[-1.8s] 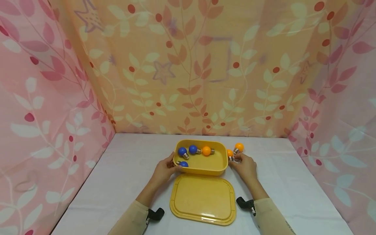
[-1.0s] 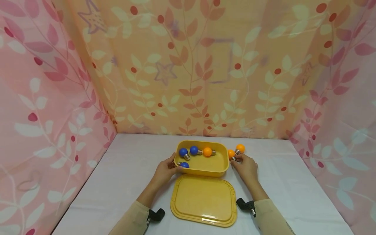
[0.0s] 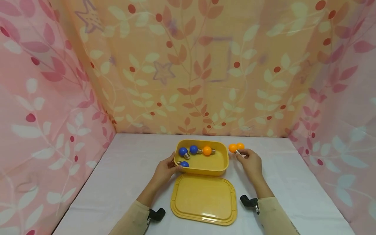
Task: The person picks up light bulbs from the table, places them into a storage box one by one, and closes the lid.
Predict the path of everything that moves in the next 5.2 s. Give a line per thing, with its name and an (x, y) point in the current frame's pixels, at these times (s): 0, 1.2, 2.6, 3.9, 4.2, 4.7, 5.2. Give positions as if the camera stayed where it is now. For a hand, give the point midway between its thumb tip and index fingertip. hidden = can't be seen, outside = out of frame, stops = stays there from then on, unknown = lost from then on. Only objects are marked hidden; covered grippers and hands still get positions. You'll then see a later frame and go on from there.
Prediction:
orange light bulb: (233, 148) (214, 132) (194, 163) (197, 166) stops
right hand: (238, 153) (219, 134) (197, 160) (203, 158) (205, 156) (209, 158) (214, 158)

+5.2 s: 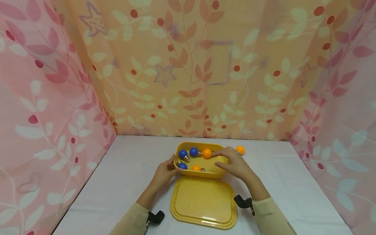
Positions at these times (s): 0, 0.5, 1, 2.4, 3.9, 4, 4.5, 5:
orange light bulb: (240, 151) (240, 151) (240, 150) (240, 148) (216, 147) (215, 148) (213, 154) (212, 160)
right hand: (214, 161) (233, 146) (241, 149) (241, 147) (215, 148) (214, 149) (213, 154) (212, 161)

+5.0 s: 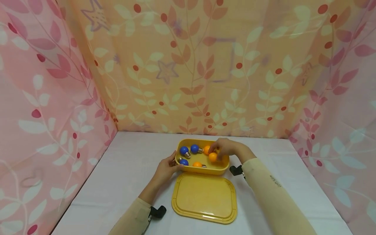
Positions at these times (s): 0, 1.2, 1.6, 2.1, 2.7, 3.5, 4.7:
orange light bulb: (213, 157) (218, 166) stops
left hand: (178, 158) (179, 158) (179, 158) (178, 158) (176, 167) (177, 185) (175, 192)
right hand: (213, 158) (213, 154) (219, 153) (229, 154) (234, 168) (234, 187) (231, 196)

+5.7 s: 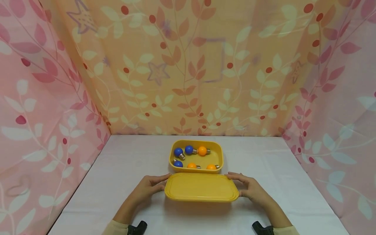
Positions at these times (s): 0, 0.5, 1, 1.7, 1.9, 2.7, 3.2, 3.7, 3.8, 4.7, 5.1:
yellow plastic box lid: (201, 187) (202, 179) (201, 170) (200, 168) (200, 170) (201, 172) (199, 166) (197, 161) (197, 160) (197, 156) (196, 155)
left hand: (168, 182) (168, 179) (168, 178) (166, 174) (166, 176) (166, 176) (167, 169) (167, 163) (168, 161) (170, 156) (170, 155)
right hand: (229, 185) (233, 182) (233, 179) (234, 176) (234, 177) (234, 179) (231, 172) (226, 167) (226, 166) (223, 162) (222, 159)

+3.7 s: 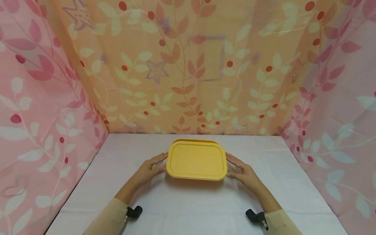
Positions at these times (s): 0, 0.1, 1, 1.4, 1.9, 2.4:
left hand: (166, 162) (167, 161) (168, 155) (168, 154) (169, 156) (169, 158)
right hand: (225, 166) (225, 165) (222, 161) stops

